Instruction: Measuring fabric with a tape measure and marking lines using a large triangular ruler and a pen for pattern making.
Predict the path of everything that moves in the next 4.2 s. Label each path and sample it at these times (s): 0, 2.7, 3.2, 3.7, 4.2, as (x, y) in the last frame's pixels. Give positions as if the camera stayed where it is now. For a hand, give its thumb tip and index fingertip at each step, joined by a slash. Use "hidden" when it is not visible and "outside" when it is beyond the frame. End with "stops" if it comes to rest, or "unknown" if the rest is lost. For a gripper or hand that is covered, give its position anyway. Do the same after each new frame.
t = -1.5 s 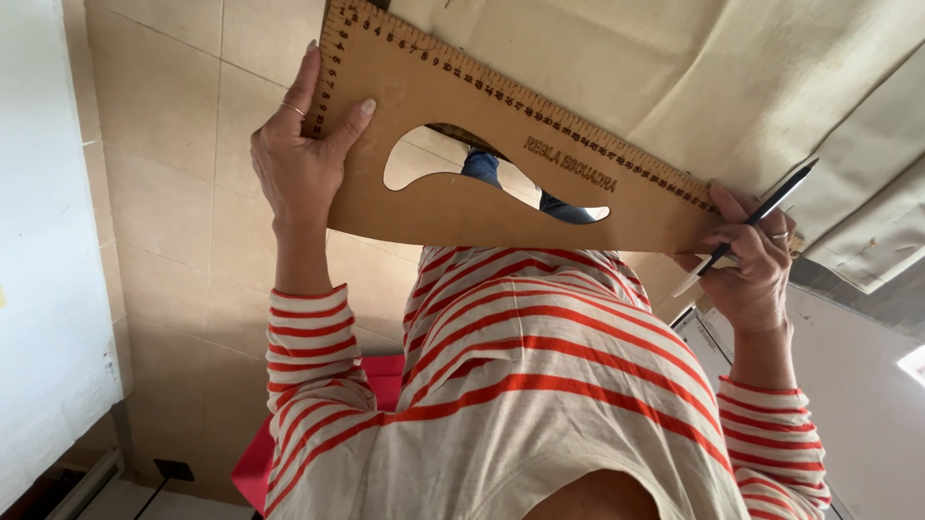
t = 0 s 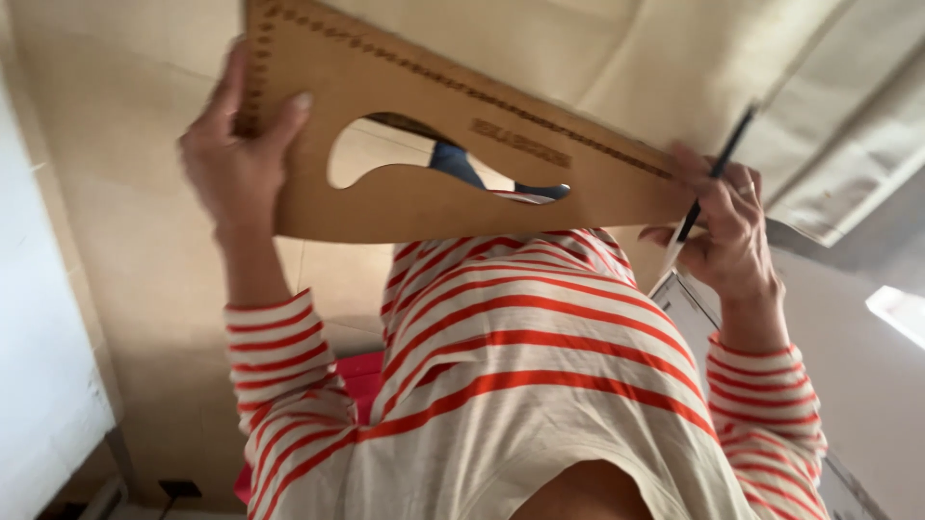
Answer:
wooden triangular ruler: (441, 123) (385, 189) (381, 262) (799, 382) (852, 320)
black pen with white cap: (707, 191) (605, 193) (597, 328) (763, 456) (819, 357)
left hand: (302, 101)/(237, 49) (283, 140)/(231, 137) (232, 214)/(167, 254) (483, 268)/(474, 236) (673, 259)/(678, 234)
right hand: (653, 223)/(680, 183) (570, 182)/(572, 185) (546, 342)/(581, 337) (770, 432)/(769, 451) (798, 319)/(818, 346)

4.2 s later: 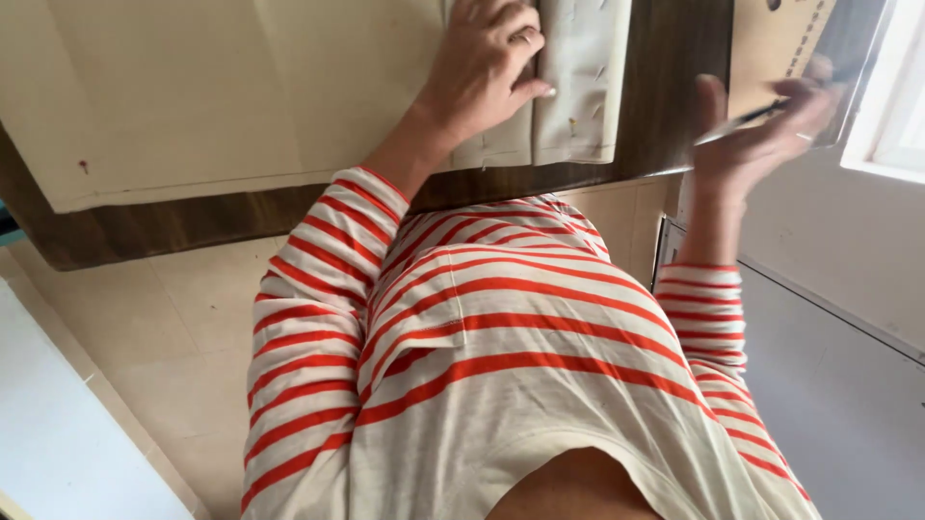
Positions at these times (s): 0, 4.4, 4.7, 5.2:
wooden triangular ruler: (776, 43) outside stops
black pen with white cap: (766, 111) (563, 99) (552, 104) (540, 97)
left hand: (552, 91)/(532, 55) outside outside outside
right hand: (719, 82)/(758, 99) (535, 111)/(552, 86) (521, 106)/(545, 96) (522, 105)/(533, 70)

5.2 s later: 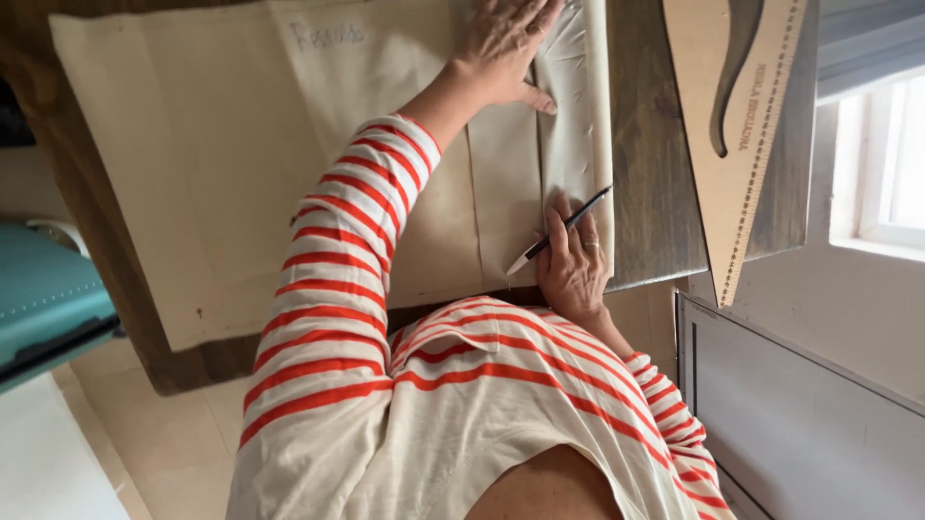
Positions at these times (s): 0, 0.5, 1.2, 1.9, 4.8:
black pen with white cap: (559, 231) (563, 271) (632, 279) (641, 170) (641, 170)
left hand: (553, 118)/(559, 2) (553, 218)/(565, 177) (559, 223)/(569, 192) (365, 155)/(316, 110) (26, 153)/(4, 156)
right hand: (545, 235)/(551, 210) (555, 283)/(544, 251) (614, 257)/(597, 240) (500, 185)/(531, 117) (543, 45)/(539, 33)

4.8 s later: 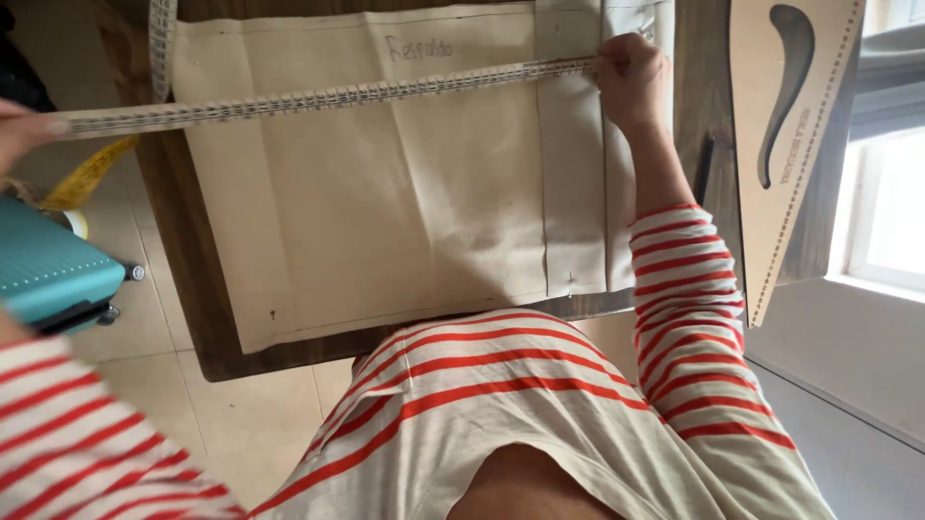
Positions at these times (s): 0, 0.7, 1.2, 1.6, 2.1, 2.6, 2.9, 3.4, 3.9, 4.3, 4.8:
white and yellow tape measure: (332, 98) (364, 88) (409, 71) (386, 79) (398, 83) (392, 85) (395, 82) (387, 92) (416, 266) (416, 277) (413, 263)
left hand: (80, 113)/(52, 115) (134, 106)/(116, 107) unknown
right hand: (605, 62)/(602, 51) (596, 69)/(600, 58) (601, 65)/(599, 57) (601, 63)/(597, 58) (589, 69)/(594, 59) (579, 67)/(592, 66) (581, 67)/(591, 71) (586, 81)/(595, 87) (600, 235)/(605, 236) (600, 252)/(609, 250) (599, 243)/(610, 250)

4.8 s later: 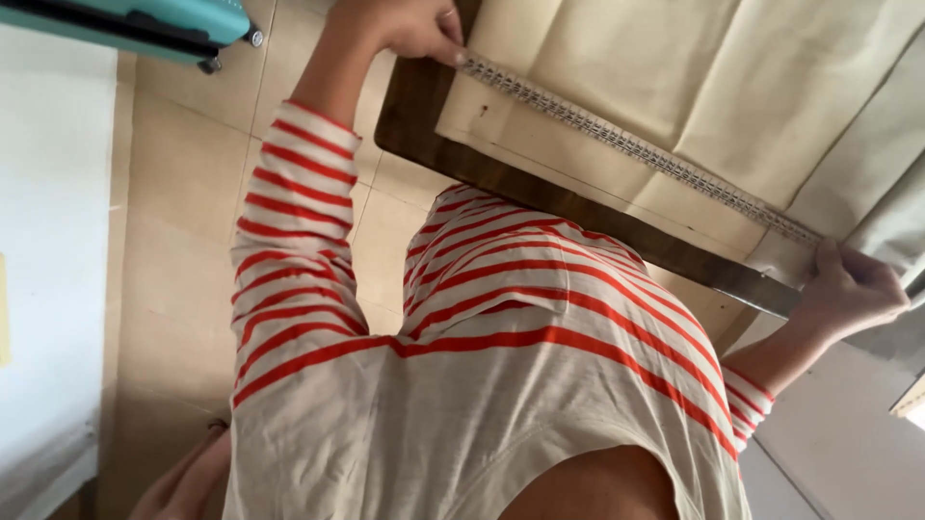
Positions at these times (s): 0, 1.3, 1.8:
white and yellow tape measure: (636, 147) (674, 158) (699, 175)
left hand: (463, 61)/(458, 54) (490, 60)/(454, 52) (501, 58)/(473, 45)
right hand: (825, 240)/(836, 253) (849, 253)/(853, 265) (872, 278)/(879, 285)

